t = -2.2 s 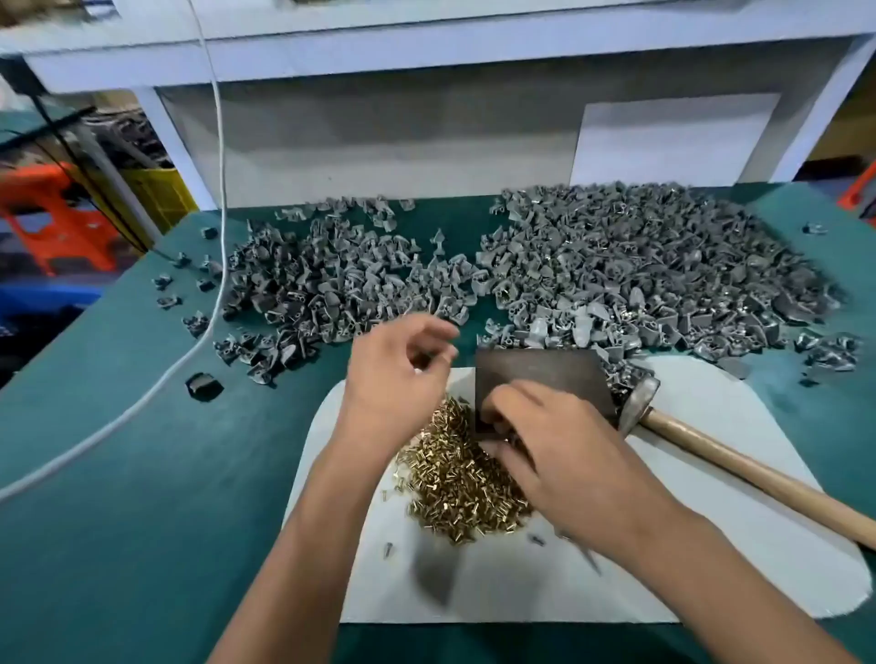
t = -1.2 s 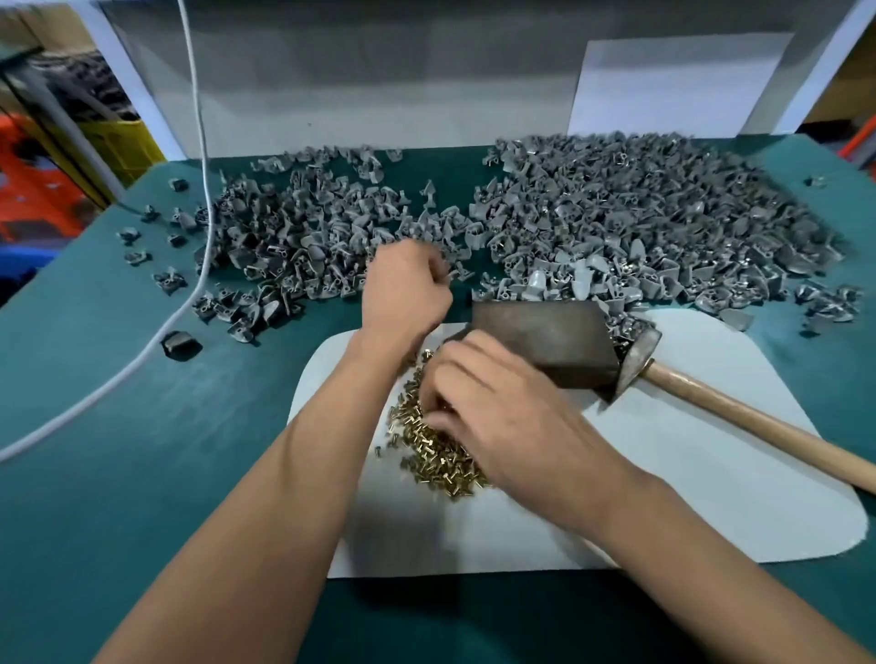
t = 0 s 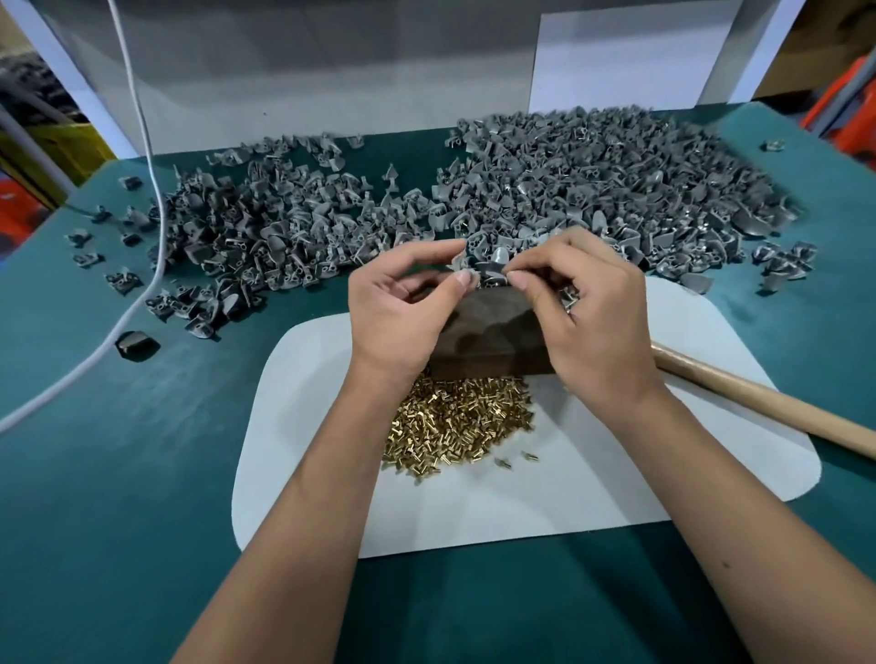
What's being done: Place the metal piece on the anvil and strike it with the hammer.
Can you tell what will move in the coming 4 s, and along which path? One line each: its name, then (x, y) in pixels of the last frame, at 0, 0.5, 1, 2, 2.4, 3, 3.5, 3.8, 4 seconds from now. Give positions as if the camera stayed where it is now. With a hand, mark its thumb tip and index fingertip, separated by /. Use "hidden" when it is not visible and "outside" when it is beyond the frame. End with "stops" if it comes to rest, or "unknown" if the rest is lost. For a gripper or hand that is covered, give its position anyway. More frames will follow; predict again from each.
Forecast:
small grey metal piece: (467, 267) (496, 273) (498, 273) (497, 271) (496, 274) (497, 268) (496, 276) stops
left hand: (470, 278)/(464, 246) (494, 292)/(484, 276) (492, 299)/(487, 281) (494, 293)/(485, 275) (494, 302)/(489, 254) (490, 288)/(487, 263) (494, 307)/(487, 266) (497, 310)/(491, 271) (499, 310)/(495, 269)
right hand: (519, 268)/(514, 266) (518, 264)/(533, 244) (514, 275)/(529, 263) (515, 277)/(512, 264) (516, 277)/(516, 274) (516, 275)/(514, 273) (511, 284)/(506, 284) stops

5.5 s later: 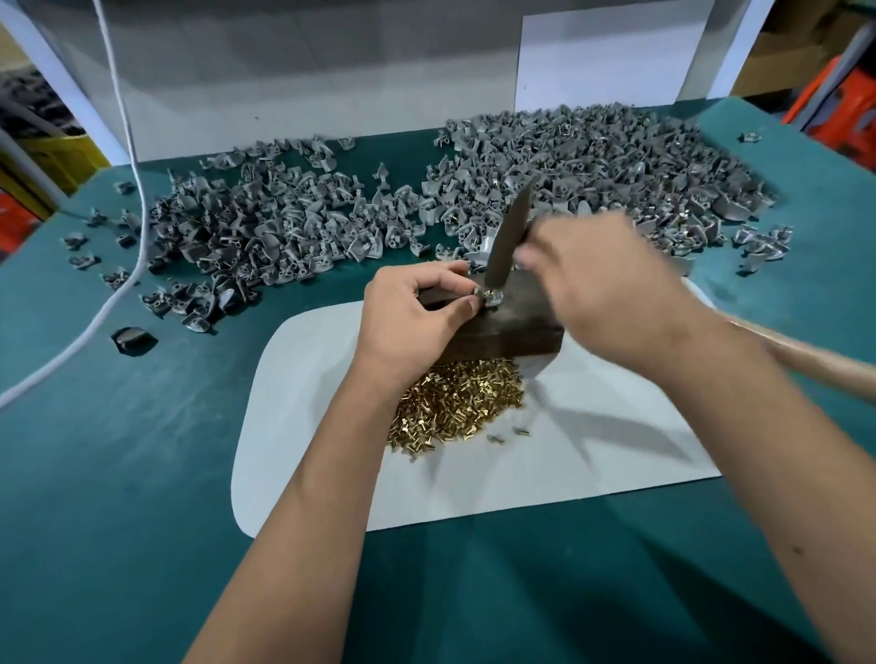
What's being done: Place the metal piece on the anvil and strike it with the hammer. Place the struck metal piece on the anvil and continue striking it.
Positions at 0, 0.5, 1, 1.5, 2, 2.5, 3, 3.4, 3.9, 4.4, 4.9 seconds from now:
wooden-handled hammer: (739, 330) (759, 313) (743, 310) (711, 345) (735, 318) (742, 361) (680, 360) stops
small grey metal piece: hidden hidden hidden hidden hidden hidden hidden hidden hidden (412, 249) (480, 254)
left hand: (474, 304)/(477, 293) (476, 302)/(477, 292) (478, 303)/(482, 290) (478, 304)/(483, 289) (478, 302)/(481, 290) (474, 294)/(483, 292) (409, 262)/(421, 261) (408, 254)/(429, 240) (400, 267)/(391, 257) (403, 241)/(392, 243) (469, 275)/(467, 239)
right hand: (517, 236)/(527, 258) (526, 206)/(534, 222) (527, 240)/(542, 261) (515, 242)/(528, 258) (518, 243)/(531, 252) (605, 320)/(609, 323) (478, 273)/(478, 259) (441, 281)/(430, 275) (366, 425)/(350, 430) (428, 291)/(418, 295) (503, 258)/(498, 238)

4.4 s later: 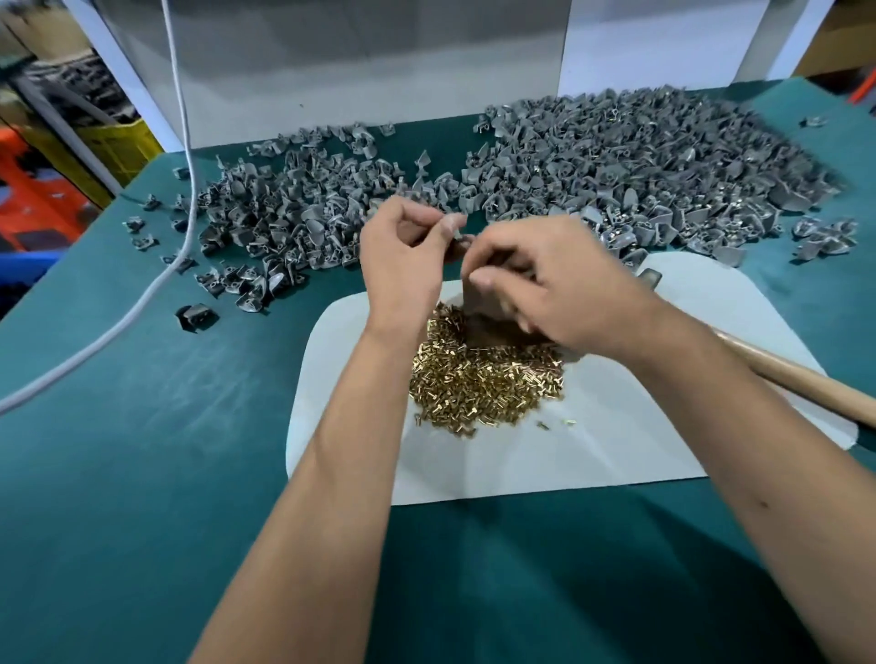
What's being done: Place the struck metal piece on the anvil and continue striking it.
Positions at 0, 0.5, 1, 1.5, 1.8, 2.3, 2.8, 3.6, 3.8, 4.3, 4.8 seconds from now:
wooden-handled hammer: (734, 349) (734, 349) (734, 349) (734, 349) (734, 349) (734, 349) (734, 349) (734, 349) (734, 349) (843, 305) (806, 326)
small grey metal piece: (457, 235) (528, 241) (534, 242) (532, 253) (533, 250) (530, 253) (534, 242) (534, 256) (542, 280) stops
small brass rivet: hidden hidden (539, 254) (538, 255) (537, 256) (537, 258) (541, 249) (541, 261) (538, 268) (533, 282) (535, 281)
left hand: (448, 227)/(438, 229) (514, 263)/(515, 226) (528, 266)/(525, 239) (529, 278)/(527, 248) (523, 281)/(530, 251) (525, 275)/(528, 243) (534, 278)/(525, 234) (539, 284)/(529, 257) (540, 289)/(535, 277) (523, 293)/(519, 280) (523, 296)/(522, 289)
right hand: (476, 277)/(466, 281) (551, 246)/(547, 225) (544, 239)/(552, 224) (548, 257)/(563, 248) (561, 270)/(556, 265) (545, 257)/(540, 243) (552, 249)/(549, 246) (551, 255)/(546, 252) (626, 280)/(652, 286) (674, 230)/(695, 269) (582, 201)/(591, 226)

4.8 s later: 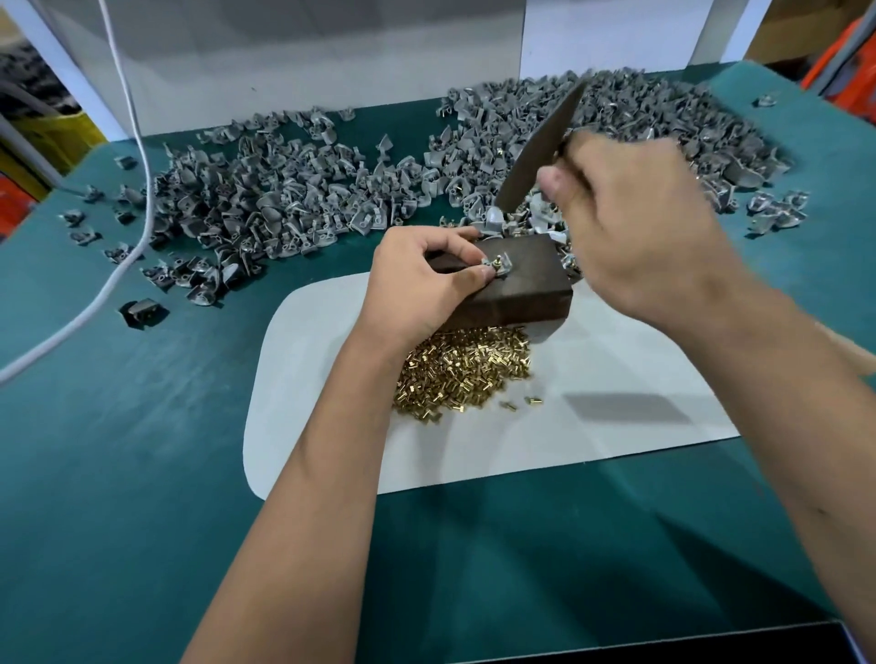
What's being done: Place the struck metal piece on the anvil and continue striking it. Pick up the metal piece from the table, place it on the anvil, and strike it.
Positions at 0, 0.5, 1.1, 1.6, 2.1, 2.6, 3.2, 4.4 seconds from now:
wooden-handled hammer: (753, 281) (749, 256) (768, 296) (759, 301) (765, 310) (590, 268) stops
left hand: (486, 277)/(484, 269) (485, 277)/(483, 271) (488, 278)/(488, 269) (490, 279)/(488, 268) (484, 270)/(493, 267) (482, 270)/(490, 269) (373, 231)/(389, 226) (400, 178)/(404, 172)
right hand: (538, 172)/(548, 199) (526, 202)/(547, 222) (524, 215)/(542, 231) (523, 196)/(534, 204) (610, 263)/(633, 267) (517, 269)/(504, 237) (474, 215)/(510, 228) (462, 176)/(453, 171)

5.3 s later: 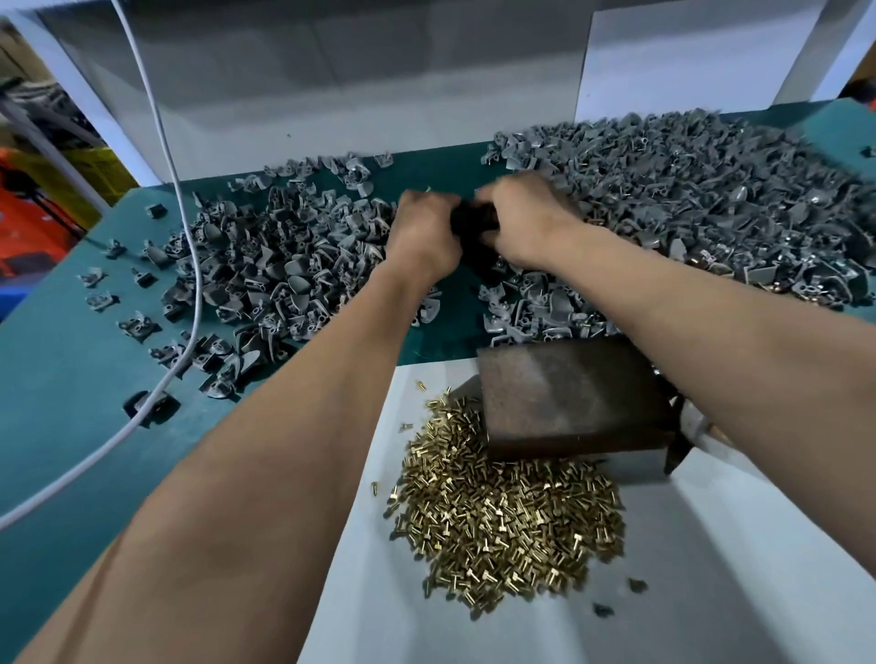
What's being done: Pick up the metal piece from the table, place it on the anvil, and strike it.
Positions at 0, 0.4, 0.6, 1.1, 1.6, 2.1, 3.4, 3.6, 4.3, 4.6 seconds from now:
left hand: (441, 231)/(457, 216) (461, 243)/(452, 234) (470, 259)/(458, 237) (477, 255)/(476, 248) (443, 313)/(463, 307) (447, 313)/(446, 304) (480, 219)/(484, 211) (503, 242)/(506, 224) (502, 248)/(513, 234) (507, 213)/(511, 198)
right hand: (487, 235)/(479, 222) (531, 223)/(523, 219) (488, 217)/(491, 207) (501, 227)/(499, 222) (534, 208)/(535, 214) (467, 340)/(484, 321) (514, 196)/(517, 210) (539, 192)/(535, 208) (593, 227)/(575, 217) (540, 221)/(548, 213)

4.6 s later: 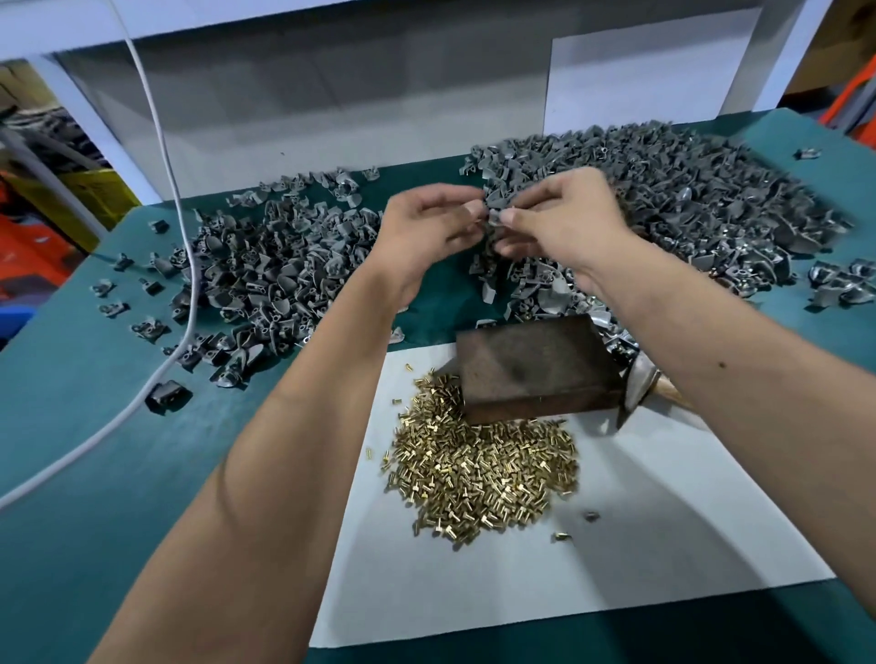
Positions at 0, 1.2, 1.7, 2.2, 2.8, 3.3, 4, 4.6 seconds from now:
small grey metal piece: (493, 216) (336, 296) (352, 298) (500, 301) (539, 332) (539, 334) (535, 329) (552, 326)
small brass rivet: hidden hidden hidden (531, 323) (549, 339) (548, 338) (545, 337) hidden
left hand: (477, 216)/(480, 202) (333, 303)/(330, 286) (347, 305)/(342, 287) (502, 322)/(487, 280) (537, 354)/(528, 311) (539, 358)/(533, 325) (529, 347)/(526, 321) (548, 342)/(542, 321)
right hand: (506, 221)/(513, 214) (415, 349)/(401, 341) (415, 345)/(405, 357) (549, 326)/(536, 317) (560, 337)/(576, 321) (574, 345)/(571, 347) (560, 331)/(558, 322) (577, 323)/(573, 328)

